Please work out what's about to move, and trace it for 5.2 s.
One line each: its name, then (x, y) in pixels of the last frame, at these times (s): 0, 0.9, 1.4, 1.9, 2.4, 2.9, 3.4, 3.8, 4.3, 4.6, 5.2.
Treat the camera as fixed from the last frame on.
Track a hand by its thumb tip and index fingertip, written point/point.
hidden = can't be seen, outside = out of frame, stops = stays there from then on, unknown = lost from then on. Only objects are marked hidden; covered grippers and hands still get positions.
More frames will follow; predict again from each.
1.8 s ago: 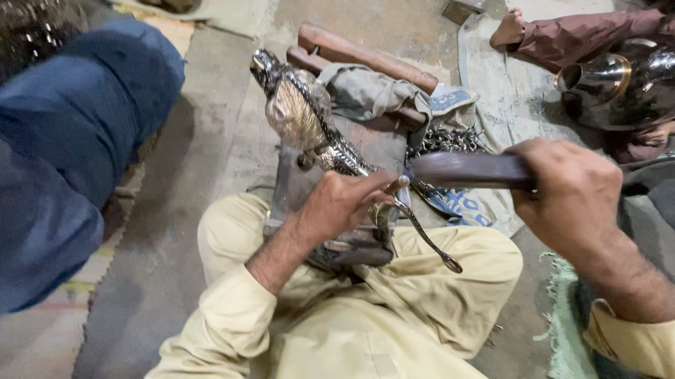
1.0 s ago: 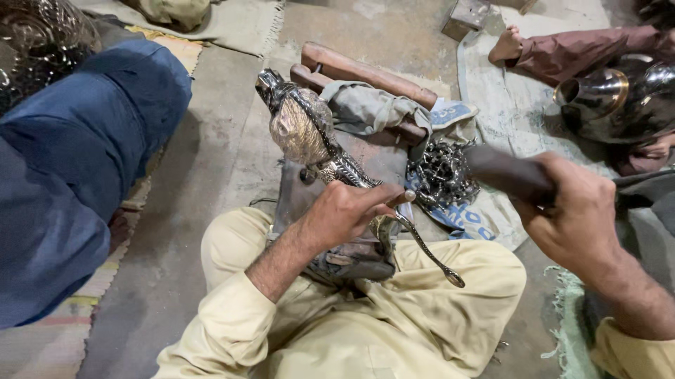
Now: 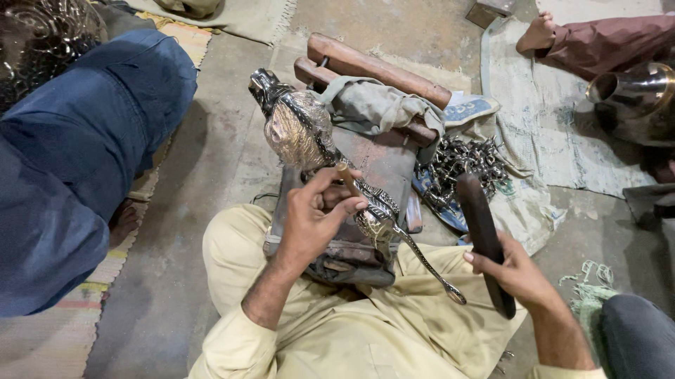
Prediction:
dark wooden mallet stick: (485, 244) (457, 113) (481, 125) (471, 116) (452, 103) (456, 115) (469, 109) (452, 98) (445, 104) (458, 95) (471, 103)
small metal chisel: (349, 181) (355, 174) (359, 175) (349, 185) (351, 184) (354, 183) (341, 198) (348, 196) (347, 192) (346, 191) (334, 202)
left hand: (358, 200)/(356, 174) (349, 190)/(355, 164) (366, 196)/(357, 173) (347, 196)/(344, 175) (353, 194)/(346, 170) (354, 200)/(350, 173) (358, 208)/(342, 194) (361, 203)/(342, 186) (361, 201)/(346, 187) (353, 203)/(343, 177) (353, 204)/(344, 196)
right hand: (467, 258)/(470, 242) (473, 139)/(458, 99) (480, 139)/(452, 104) (472, 133)/(455, 102) (446, 120)/(421, 96) (441, 134)/(431, 108) (458, 122)/(439, 107) (439, 109)/(412, 100) (427, 128)/(397, 103) (447, 104)/(407, 89) (448, 108)/(414, 98)

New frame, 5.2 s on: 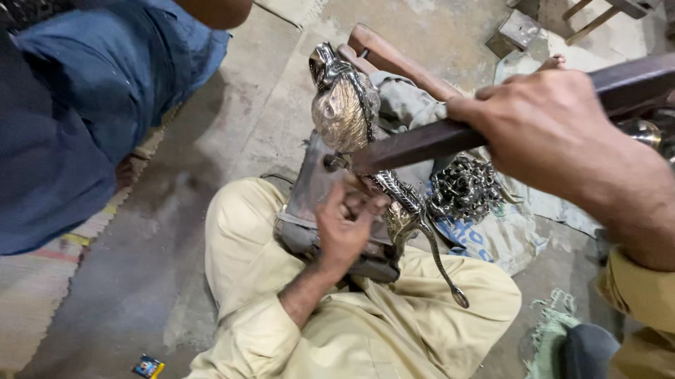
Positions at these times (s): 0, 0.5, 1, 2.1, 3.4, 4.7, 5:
dark wooden mallet stick: (517, 116) (509, 164) (538, 175) (526, 164) (527, 156) (526, 171) (533, 168)
small metal chisel: (362, 187) (400, 183) (408, 188) (411, 184) (396, 190) (389, 199) (389, 204)
left hand: (381, 192)/(373, 183) (397, 198)/(405, 167) (400, 201)/(412, 179) (389, 187)/(415, 168) (381, 199)/(399, 174) (385, 209)/(389, 187) (382, 205)/(393, 180)
right hand: (496, 117)/(463, 102) (497, 185)/(498, 157) (524, 170)/(524, 157) (528, 181)/(530, 155) (531, 171)/(534, 144) (523, 188)/(522, 153) (523, 166)/(516, 148)

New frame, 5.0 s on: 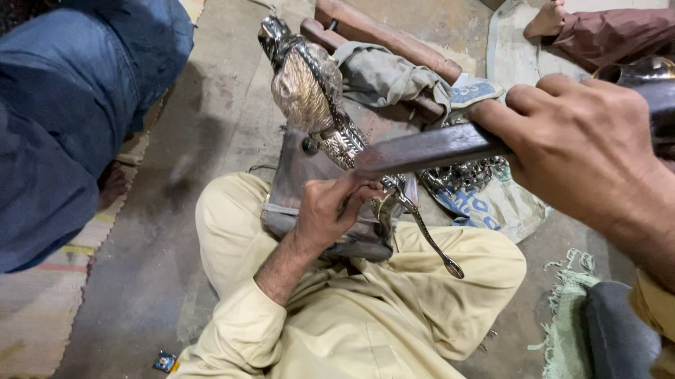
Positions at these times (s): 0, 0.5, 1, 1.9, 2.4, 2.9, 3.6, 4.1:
dark wooden mallet stick: (522, 132) (521, 131) (514, 135) (515, 154) (529, 153) (526, 148) (524, 163) (520, 234)
small metal chisel: (372, 186) (377, 184) (378, 185) (373, 197) (374, 196) (373, 195) (370, 198) (309, 177)
left hand: (366, 187)/(373, 161) (367, 190)/(374, 168) (365, 190)/(375, 171) (365, 192)/(369, 167) (366, 194)/(370, 172) (360, 191)/(372, 177) (361, 198)/(367, 183) (323, 193)/(318, 172)
right hand: (511, 130)/(501, 111) (513, 134)/(498, 104) (511, 136)/(504, 119) (504, 165)/(490, 123) (523, 143)/(525, 134) (522, 150)/(511, 129) (519, 153)/(511, 141) (499, 240)/(503, 237)

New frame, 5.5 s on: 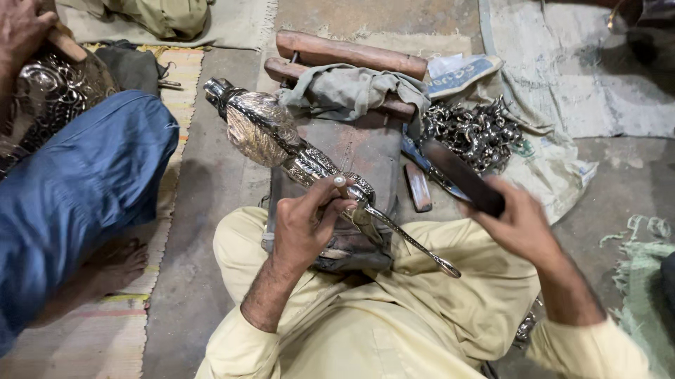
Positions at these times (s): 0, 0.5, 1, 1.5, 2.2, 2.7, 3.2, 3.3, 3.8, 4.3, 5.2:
dark wooden mallet stick: (475, 189) (463, 141) (456, 135) (484, 140) (460, 146) (455, 137) (479, 142) (456, 141) (485, 141) (474, 109) (478, 142)
left hand: (342, 199)/(343, 177) (333, 199)/(336, 181) (335, 200)/(340, 183) (334, 195)/(337, 175) (337, 199)/(336, 176) (337, 196)/(341, 176) (327, 194)/(343, 180) (326, 196)/(341, 176) (338, 190)/(340, 170) (339, 194)/(342, 168) (334, 196)/(348, 174)
right hand: (464, 210)/(475, 194) (450, 144)/(436, 123) (469, 149)/(454, 124) (470, 146)/(457, 122) (456, 156)/(444, 128) (458, 138)/(452, 117) (470, 153)/(456, 128) (467, 150)/(459, 121) (472, 141)/(461, 129) (452, 144)/(456, 117) (474, 151)/(464, 126)

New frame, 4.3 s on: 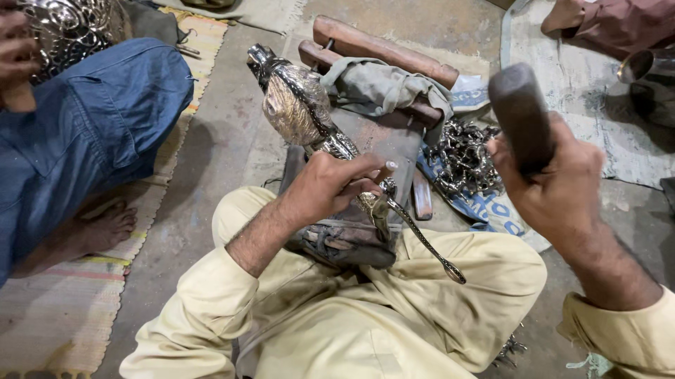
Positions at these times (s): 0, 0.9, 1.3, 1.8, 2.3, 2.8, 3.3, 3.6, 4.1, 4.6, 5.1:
dark wooden mallet stick: (527, 126) (524, 160) (527, 164) (499, 182) (487, 248) (494, 243) (528, 240) (509, 238) (539, 248) (527, 246) (484, 191)
small metal chisel: (383, 174) (387, 179) (386, 180) (350, 159) (357, 182) (423, 212) (423, 214) (422, 218) (424, 223) (387, 197) (353, 208)
left hand: (372, 189)/(383, 163) (365, 189)/(387, 170) (364, 189)/(387, 174) (357, 179)/(355, 160) (364, 199)/(363, 170) (402, 225)/(420, 206) (395, 223)/(423, 207) (389, 219)/(423, 209) (384, 217)/(422, 212) (386, 210)/(391, 193) (370, 211)/(360, 195)
right hand: (497, 157)/(508, 132) (517, 168)/(514, 141) (515, 167)/(514, 144) (496, 209)/(497, 179) (463, 256)/(468, 248) (473, 266)/(485, 252) (514, 245)/(532, 224) (518, 249)/(531, 229) (527, 257)/(546, 236) (521, 256)/(519, 221) (473, 190)/(469, 162)

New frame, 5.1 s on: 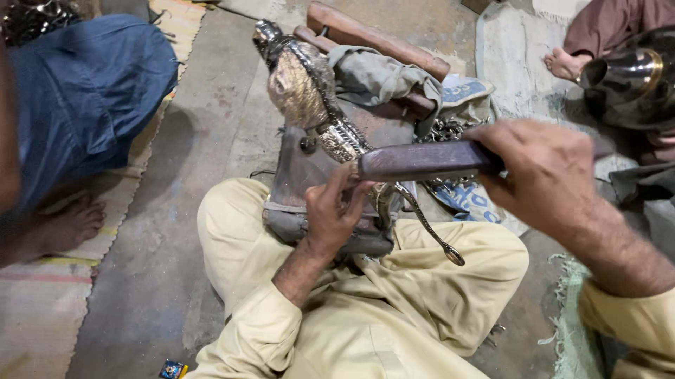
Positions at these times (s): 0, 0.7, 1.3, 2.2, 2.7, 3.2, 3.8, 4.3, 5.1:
dark wooden mallet stick: (485, 156) (490, 112) (504, 112) (521, 111) (524, 99) (504, 112) (528, 117) (535, 134) (505, 191)
small metal chisel: (353, 179) (365, 173) (373, 178) (369, 183) (370, 197) (371, 189) (373, 197) (367, 199) (413, 184)
left hand: (369, 182)/(360, 167) (378, 178)/(368, 159) (383, 181)/(374, 167) (379, 186)/(375, 177) (386, 188)/(373, 173) (391, 188)/(381, 177) (390, 184)/(378, 172) (386, 189)/(377, 177) (400, 193)/(414, 179)
right hand: (475, 156)/(473, 129) (498, 113)/(498, 99) (494, 103)/(487, 92) (509, 121)/(504, 103) (477, 109)/(492, 94) (492, 111)/(501, 99) (494, 112)/(497, 100) (511, 125)/(504, 115) (497, 204)/(510, 176)

